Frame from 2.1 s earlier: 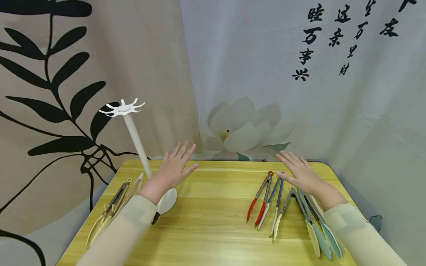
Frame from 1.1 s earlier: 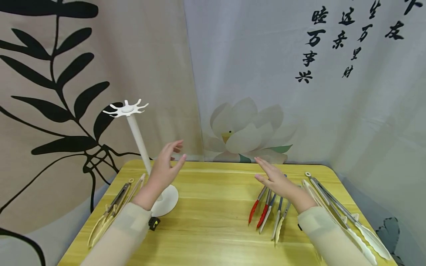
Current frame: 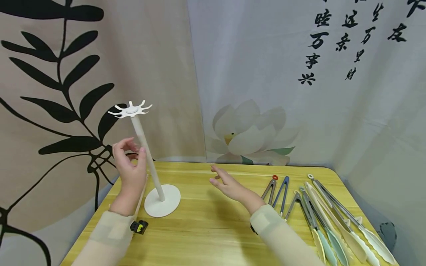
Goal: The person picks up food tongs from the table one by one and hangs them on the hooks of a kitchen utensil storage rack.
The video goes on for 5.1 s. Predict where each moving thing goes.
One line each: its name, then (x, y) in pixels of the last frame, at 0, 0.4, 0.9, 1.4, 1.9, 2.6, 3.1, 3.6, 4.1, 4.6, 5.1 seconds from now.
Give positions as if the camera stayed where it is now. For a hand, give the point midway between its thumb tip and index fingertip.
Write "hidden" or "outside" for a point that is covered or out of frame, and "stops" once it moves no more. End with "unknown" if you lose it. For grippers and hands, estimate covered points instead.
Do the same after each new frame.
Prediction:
white utensil rack with hooks: (149, 158) (149, 158) (149, 158) (149, 158) (149, 158) (149, 159) (150, 158) (152, 158) (155, 158) (159, 158) (163, 158)
left hand: (134, 143) (128, 139) (132, 133) (135, 133) (136, 135) (137, 136) (138, 136) (140, 136) (144, 136) (148, 136) (154, 136)
right hand: (206, 171) (189, 171) (167, 168) (149, 161) (145, 159) (145, 160) (145, 159) (148, 159) (151, 159) (155, 159) (159, 160)

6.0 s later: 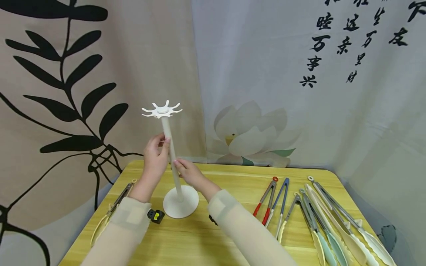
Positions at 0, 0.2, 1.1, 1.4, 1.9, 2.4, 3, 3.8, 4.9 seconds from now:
white utensil rack with hooks: (173, 159) (174, 159) (181, 160) (183, 160) (189, 161) (193, 161) (200, 161) (206, 160) (220, 162)
left hand: (165, 136) (167, 136) (173, 137) (176, 137) (183, 138) (188, 138) (195, 138) (202, 138) (218, 139)
right hand: (169, 160) (170, 160) (176, 161) (179, 162) (184, 163) (189, 163) (194, 163) (202, 162) (215, 162)

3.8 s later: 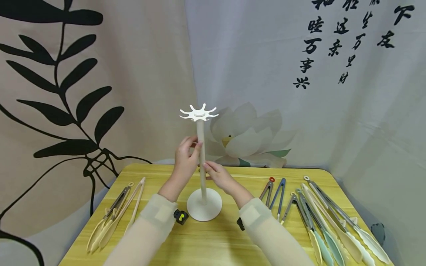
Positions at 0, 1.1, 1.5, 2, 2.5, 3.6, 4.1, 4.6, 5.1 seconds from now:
white utensil rack with hooks: (202, 162) (216, 163) (220, 164) (224, 164) stops
left hand: (199, 139) (214, 140) (218, 141) (222, 141) (222, 142) (204, 153) (178, 160) (161, 176) (145, 189)
right hand: (198, 163) (212, 164) (215, 164) (218, 164) (219, 165) (219, 166) (218, 166) (219, 165) (235, 141)

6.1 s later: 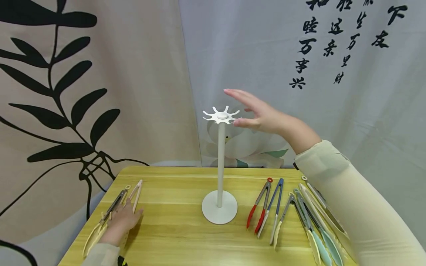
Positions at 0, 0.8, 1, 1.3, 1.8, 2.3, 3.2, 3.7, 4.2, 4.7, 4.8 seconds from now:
pale pink plastic tongs: (128, 209) (128, 209) (127, 209) (127, 210) (127, 210) (127, 209) (130, 201) (134, 194) (138, 188) (141, 183) (141, 182)
right hand: (224, 108) (216, 118) (216, 119) stops

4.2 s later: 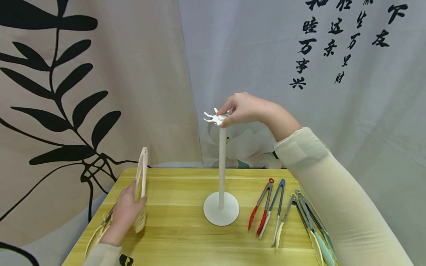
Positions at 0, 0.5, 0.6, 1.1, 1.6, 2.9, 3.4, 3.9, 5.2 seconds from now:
pale pink plastic tongs: (139, 190) (142, 185) (142, 184) (148, 176) (153, 171) (166, 156) (172, 150) (177, 147) (185, 147)
left hand: (137, 187) (140, 183) (141, 183) (147, 177) (152, 173) (166, 159) (171, 155) (176, 153) (182, 155)

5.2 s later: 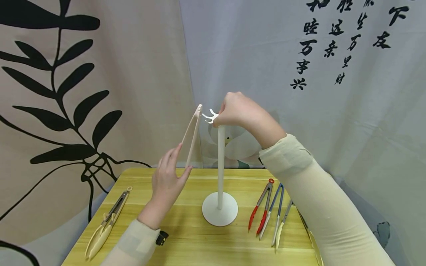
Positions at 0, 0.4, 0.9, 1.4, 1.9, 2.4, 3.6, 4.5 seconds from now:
pale pink plastic tongs: (186, 147) (187, 147) (191, 148) (193, 149) (198, 150) (201, 149) (206, 149) (206, 149)
left hand: (183, 155) (184, 156) (187, 157) (190, 159) (195, 161) (198, 163) (197, 167) (161, 180)

